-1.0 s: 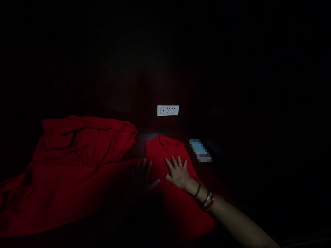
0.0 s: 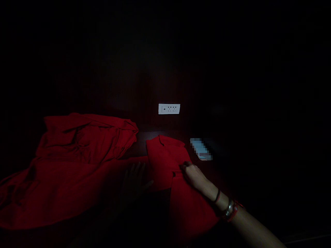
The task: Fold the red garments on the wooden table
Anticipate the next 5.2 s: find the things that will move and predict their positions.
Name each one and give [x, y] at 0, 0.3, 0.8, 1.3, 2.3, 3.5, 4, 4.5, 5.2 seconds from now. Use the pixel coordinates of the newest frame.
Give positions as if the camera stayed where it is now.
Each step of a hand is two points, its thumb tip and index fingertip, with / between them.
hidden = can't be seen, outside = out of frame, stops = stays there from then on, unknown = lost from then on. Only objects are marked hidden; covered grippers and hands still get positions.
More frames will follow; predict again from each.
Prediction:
left hand: [151, 180]/[147, 165] [163, 169]/[159, 156] [174, 177]/[172, 164] [175, 182]/[179, 181] [169, 170]/[171, 158] [142, 175]/[144, 166] [89, 198]/[89, 182] [58, 195]/[60, 182] [76, 185]/[73, 174]
right hand: [185, 171]/[180, 170] [189, 164]/[186, 162] [196, 162]/[192, 157] [203, 179]/[197, 167] [185, 168]/[185, 156] [163, 160]/[164, 151] [155, 172]/[153, 162] [116, 184]/[114, 170] [119, 184]/[118, 168]

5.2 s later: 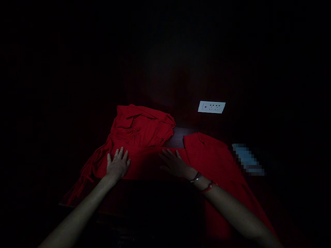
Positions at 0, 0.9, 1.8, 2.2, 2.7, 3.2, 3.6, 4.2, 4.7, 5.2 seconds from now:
red dress with long sash: [216, 183] [216, 183] [216, 183] [216, 183] [210, 177] [209, 181] stops
left hand: [131, 159]/[129, 150] [200, 167]/[205, 159] [208, 166]/[207, 154] [206, 160]/[201, 150] [202, 139]/[199, 137] [209, 145]/[207, 140] [211, 149]/[209, 141] [207, 150]/[205, 147] [207, 146]/[204, 141] [209, 150]/[208, 145]
right hand: [161, 168]/[159, 155] [209, 181]/[206, 166] [214, 157]/[215, 148] [217, 148]/[216, 145] [227, 145]/[225, 143] [214, 145]/[214, 141] [214, 148]/[213, 143] [212, 149]/[213, 144] [211, 146]/[212, 142] unknown

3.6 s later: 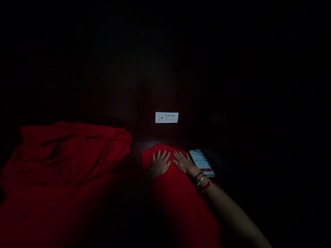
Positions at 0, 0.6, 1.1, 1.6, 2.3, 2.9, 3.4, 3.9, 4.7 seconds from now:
left hand: [170, 160]/[169, 152] [167, 163]/[165, 159] [168, 158]/[165, 152] [169, 162]/[169, 156] [165, 172]/[163, 162] [125, 197]/[128, 181] outside [102, 188]/[113, 182] [129, 212]/[136, 196]

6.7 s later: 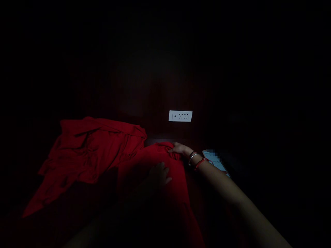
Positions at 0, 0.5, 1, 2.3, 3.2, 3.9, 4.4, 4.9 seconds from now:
red dress with long sash: hidden [166, 186] [166, 187] [165, 189] [166, 193] [166, 198] [167, 198] [166, 201]

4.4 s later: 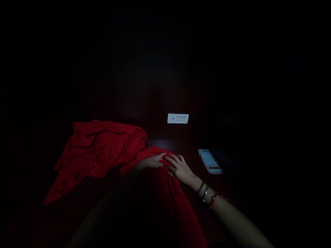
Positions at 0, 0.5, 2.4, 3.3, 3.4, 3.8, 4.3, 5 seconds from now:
red dress with long sash: [167, 189] [166, 190] [176, 191] stops
left hand: [163, 165]/[166, 154] [158, 165]/[168, 157] [177, 216]/[184, 219] [160, 160]/[163, 158] [161, 163]/[162, 158] [159, 152]/[164, 151] [168, 156]/[173, 158] [170, 157]/[169, 157]
right hand: [169, 170]/[168, 169] [168, 180]/[169, 185] [176, 160]/[173, 159] [177, 163]/[175, 159] [178, 167]/[175, 159] [176, 161]/[172, 153] [179, 155]/[179, 149] [178, 157]/[177, 149]

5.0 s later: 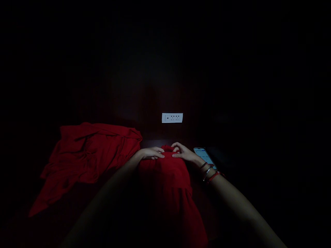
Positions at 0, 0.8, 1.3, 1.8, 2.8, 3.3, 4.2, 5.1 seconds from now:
red dress with long sash: [172, 189] [173, 189] [175, 194] [172, 194] [179, 192] [178, 193] [177, 194] [174, 192]
left hand: [165, 158]/[165, 157] [156, 159]/[161, 156] [169, 208]/[173, 211] [154, 178]/[159, 176] [151, 157]/[151, 154] unknown
right hand: [173, 157]/[172, 149] [176, 162]/[174, 157] [162, 174]/[155, 164] [173, 186]/[177, 186] [199, 184]/[196, 182] [185, 179]/[181, 176] [192, 196]/[184, 187] [168, 161]/[166, 158]

